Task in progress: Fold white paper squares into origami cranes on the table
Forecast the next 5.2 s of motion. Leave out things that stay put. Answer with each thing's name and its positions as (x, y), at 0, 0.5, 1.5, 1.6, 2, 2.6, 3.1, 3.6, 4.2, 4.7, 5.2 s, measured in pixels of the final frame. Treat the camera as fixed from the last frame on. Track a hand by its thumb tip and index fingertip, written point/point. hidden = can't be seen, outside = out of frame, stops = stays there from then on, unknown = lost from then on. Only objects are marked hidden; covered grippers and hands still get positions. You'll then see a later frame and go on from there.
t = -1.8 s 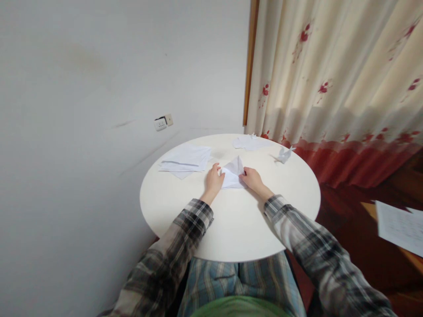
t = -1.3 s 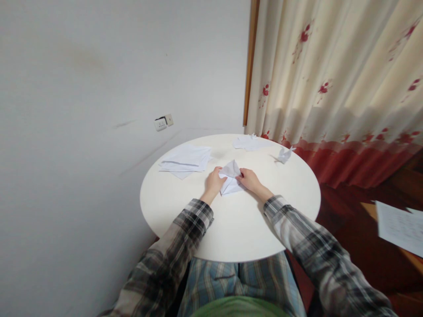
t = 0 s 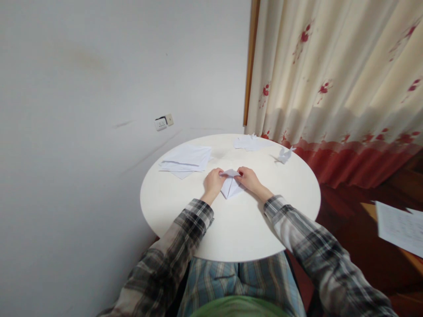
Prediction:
left hand: (225, 175)/(224, 174) (226, 176)/(222, 174) (230, 179)/(231, 175) (230, 178)/(232, 176) (230, 174)/(233, 176) (231, 175)/(233, 177) (230, 174)/(233, 176) (232, 174)/(235, 178) (232, 173)/(235, 175) stops
right hand: (237, 177)/(237, 178) (240, 174)/(240, 176) (239, 174)/(240, 176) (239, 175)/(240, 177) (239, 174)/(240, 176) (243, 175)/(241, 170) (244, 175)/(242, 176) (238, 177)/(239, 170) (239, 177)/(240, 170) (244, 173)/(243, 169) (238, 176)/(237, 176)

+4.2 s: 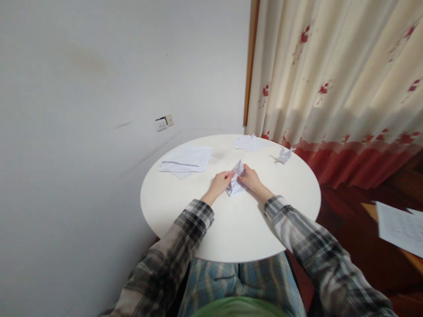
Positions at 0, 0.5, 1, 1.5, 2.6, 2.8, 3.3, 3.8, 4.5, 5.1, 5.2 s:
left hand: (233, 174)/(235, 175) (231, 174)/(234, 173) (232, 175)/(234, 173) (226, 173)/(229, 171) (231, 180)/(232, 175) (229, 178)/(231, 174) (227, 176)/(230, 174) (225, 177)/(230, 172) (233, 180)/(238, 178) (236, 183)/(237, 171) (232, 179)/(234, 170)
right hand: (239, 178)/(241, 170) (245, 174)/(243, 169) (238, 176)/(237, 176) (239, 176)/(237, 177) (246, 173)/(245, 174) (247, 172)/(246, 173) (247, 172)/(247, 173) (248, 172)/(247, 172) (242, 173)/(242, 173) stops

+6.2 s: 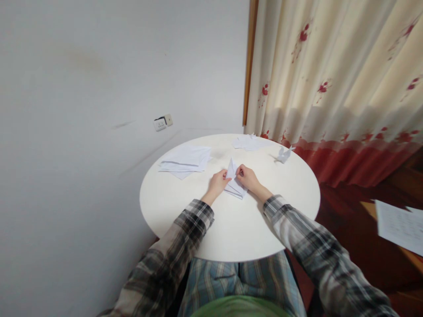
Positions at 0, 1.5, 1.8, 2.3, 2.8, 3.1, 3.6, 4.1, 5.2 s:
left hand: (230, 180)/(230, 176) (232, 180)/(231, 180) (233, 176)/(233, 177) (233, 174)/(236, 172) (234, 172)/(237, 171) (233, 170)/(235, 170) (230, 175)/(229, 167) (232, 180)/(234, 171) (240, 182)/(237, 175)

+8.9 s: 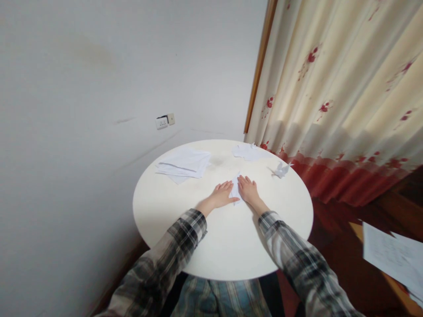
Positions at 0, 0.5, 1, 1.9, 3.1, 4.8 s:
partly folded white origami paper: (236, 189) (234, 190) (233, 192) (234, 186) (232, 187) (226, 177)
right hand: (239, 183)/(238, 178) (238, 183)/(237, 179) (238, 184)/(237, 180) (241, 185)/(242, 184) (231, 196)/(233, 181) (246, 175)/(245, 169)

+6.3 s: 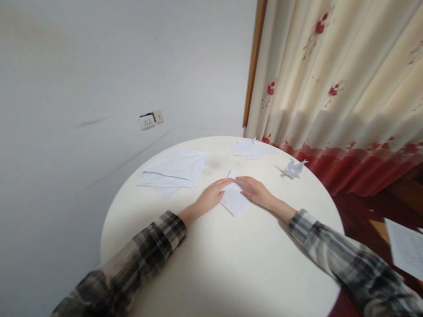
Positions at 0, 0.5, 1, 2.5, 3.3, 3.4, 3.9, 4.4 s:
partly folded white origami paper: (233, 195) (234, 196) (235, 195) (234, 189) (235, 189) (234, 189) (228, 188) (229, 188)
left hand: (223, 192)/(234, 182) (230, 217)/(236, 189) (231, 203)/(236, 192) (235, 201)/(240, 192) (233, 194)/(236, 186) (231, 190)/(235, 183) (230, 189)/(230, 182) (230, 191)/(230, 180)
right hand: (242, 193)/(236, 180) (242, 193)/(233, 188) (241, 191)/(233, 188) (240, 191)/(233, 185) (244, 183)/(242, 181) (242, 183)/(241, 180) (244, 185)/(243, 185) (241, 189)/(238, 189)

